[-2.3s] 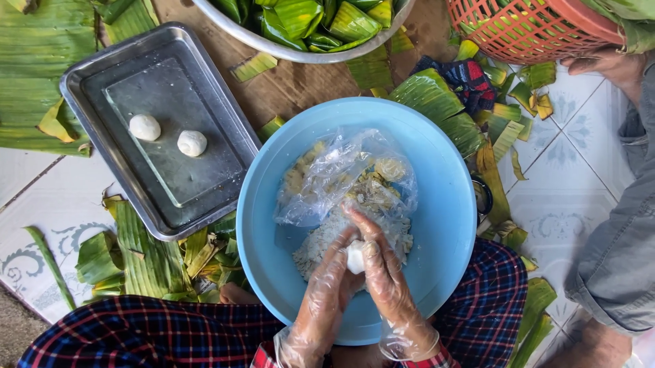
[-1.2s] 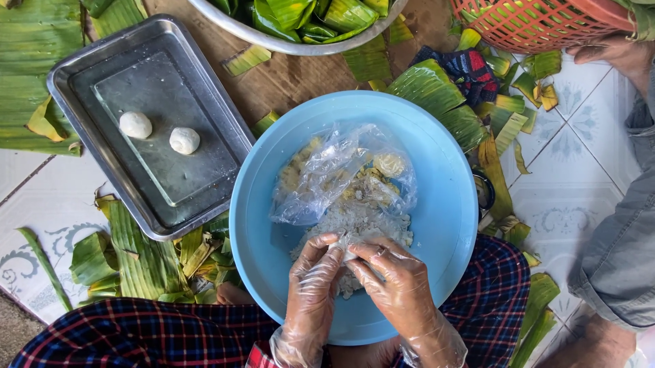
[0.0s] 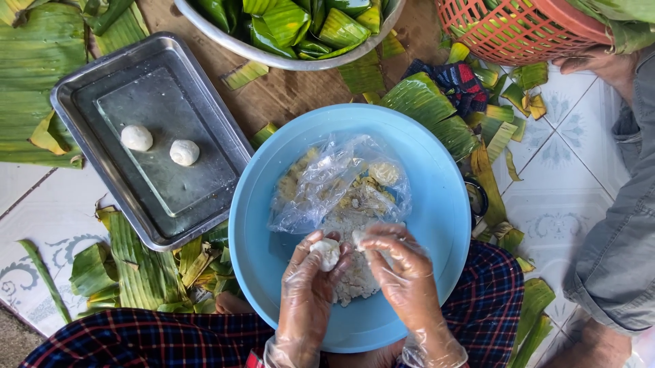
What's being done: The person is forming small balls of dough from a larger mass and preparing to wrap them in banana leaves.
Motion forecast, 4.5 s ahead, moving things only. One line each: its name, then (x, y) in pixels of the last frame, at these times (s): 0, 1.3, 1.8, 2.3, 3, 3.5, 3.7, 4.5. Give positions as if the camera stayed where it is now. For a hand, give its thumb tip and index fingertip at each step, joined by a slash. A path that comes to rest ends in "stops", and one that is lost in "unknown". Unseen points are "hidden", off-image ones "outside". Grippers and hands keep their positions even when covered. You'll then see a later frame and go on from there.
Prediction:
white dough ball: (324, 254) (378, 293) hidden hidden (326, 265) (282, 239) (255, 223) (173, 176)
left hand: (321, 253)/(323, 237) (413, 336)/(376, 347) (275, 273)/(243, 219) (303, 272)/(268, 220) (299, 252)/(319, 225) (297, 261)/(311, 229) (305, 267)/(296, 222) (134, 183)/(127, 158)
right hand: (366, 255)/(359, 246) (387, 246)/(377, 189) (323, 298)/(299, 263) (351, 279)/(328, 248) (347, 273)/(332, 275) (319, 298)/(310, 252) (319, 279)/(306, 245) (405, 257)/(410, 205)

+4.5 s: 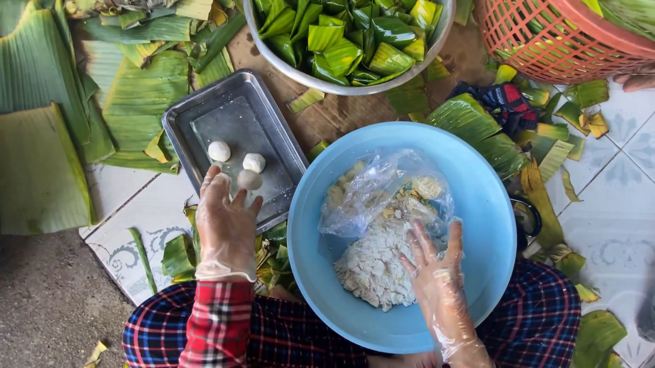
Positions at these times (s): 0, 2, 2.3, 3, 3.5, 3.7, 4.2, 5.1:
white dough ball: (249, 180) (285, 196) stops
rectangular metal tray: (237, 151) (253, 154) (260, 152) stops
right hand: (447, 263)/(455, 218) (321, 189)/(324, 160) (315, 196)/(313, 195) (308, 233)/(279, 221) (300, 228)/(297, 219) (309, 233)/(292, 219) (301, 234)/(295, 227) (292, 239)/(288, 236)

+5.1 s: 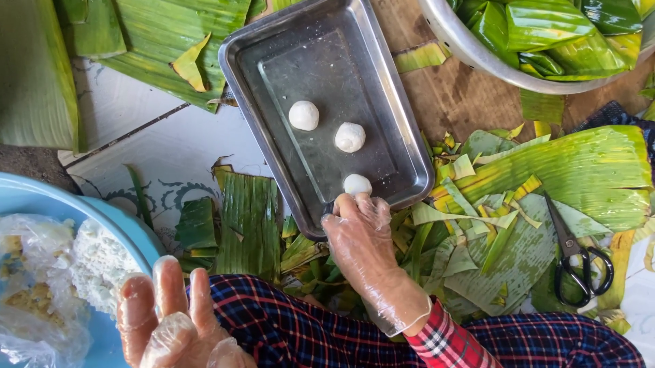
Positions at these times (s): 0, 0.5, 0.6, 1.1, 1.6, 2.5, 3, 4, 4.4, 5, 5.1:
rectangular metal tray: (326, 116) (326, 116) (326, 116) (326, 115) (329, 129) (335, 131) stops
left hand: (180, 338)/(139, 295) (172, 337)/(153, 299) (171, 336)/(154, 298) (181, 337)/(157, 299) outside/(208, 365) outside (333, 323)/(347, 277) outside outside outside outside
right hand: (337, 234)/(333, 229) (358, 231)/(363, 226) (362, 229)/(366, 224) (350, 234)/(337, 222) (386, 230)/(387, 228) (474, 336)/(533, 287) (472, 271)/(483, 247) (452, 196)/(480, 164) (449, 192)/(479, 159) (449, 193)/(474, 161) (448, 193)/(473, 162)

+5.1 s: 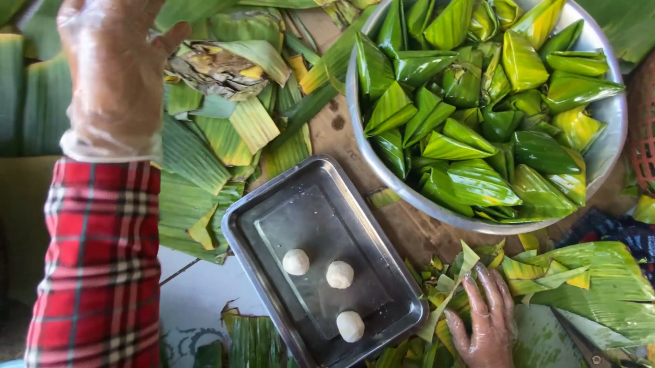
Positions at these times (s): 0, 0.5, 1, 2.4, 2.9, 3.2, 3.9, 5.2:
broad banana leaf sheet: (43, 107) (43, 107) (43, 107) hidden outside outside (509, 323) (509, 299)
narrow banana leaf piece: (189, 10) (164, 78) (167, 80) hidden (98, 137) stops
left hand: outside (105, 135)/(107, 111) (242, 147)/(218, 112) unknown
right hand: (448, 310)/(465, 278) (447, 309)/(465, 277) (448, 308)/(466, 278) (446, 307)/(460, 278) (530, 329)/(535, 301) outside/(597, 365) outside outside

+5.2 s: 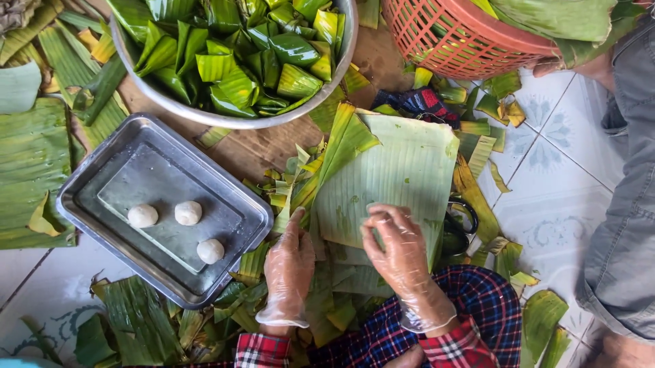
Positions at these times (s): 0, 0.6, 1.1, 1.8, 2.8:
yellow-edged banana leaf sheet: hidden (475, 157) (418, 143) stops
left hand: (303, 238)/(298, 210) (306, 237)/(297, 210) (314, 247)/(309, 219) outside outside
right hand: (363, 232)/(366, 221) (509, 220)/(521, 217) (358, 274)/(350, 243) (364, 275)/(382, 205) (327, 235)/(331, 208)

